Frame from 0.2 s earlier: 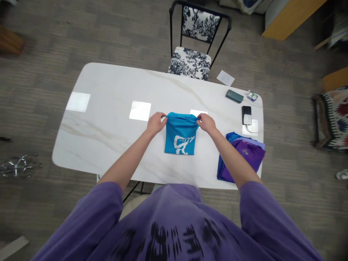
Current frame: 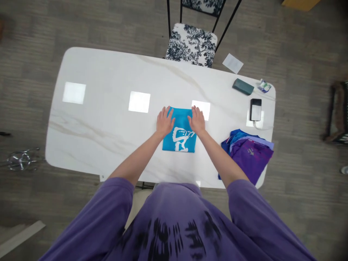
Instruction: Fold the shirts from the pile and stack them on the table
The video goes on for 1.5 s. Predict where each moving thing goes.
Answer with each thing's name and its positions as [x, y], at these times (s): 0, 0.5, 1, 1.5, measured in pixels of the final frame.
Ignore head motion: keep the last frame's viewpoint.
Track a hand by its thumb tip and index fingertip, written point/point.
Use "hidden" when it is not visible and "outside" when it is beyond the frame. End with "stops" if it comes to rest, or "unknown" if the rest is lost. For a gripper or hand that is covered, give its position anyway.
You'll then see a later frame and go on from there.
turquoise shirt with white logo: [180, 130] [181, 129] [182, 131] [187, 158]
left hand: [174, 119]/[172, 110] [176, 120]/[175, 113] [170, 116]/[168, 116] [172, 159]/[169, 155]
right hand: [190, 116]/[193, 109] [188, 121]/[190, 112] [199, 121]/[199, 119] [209, 162]/[209, 158]

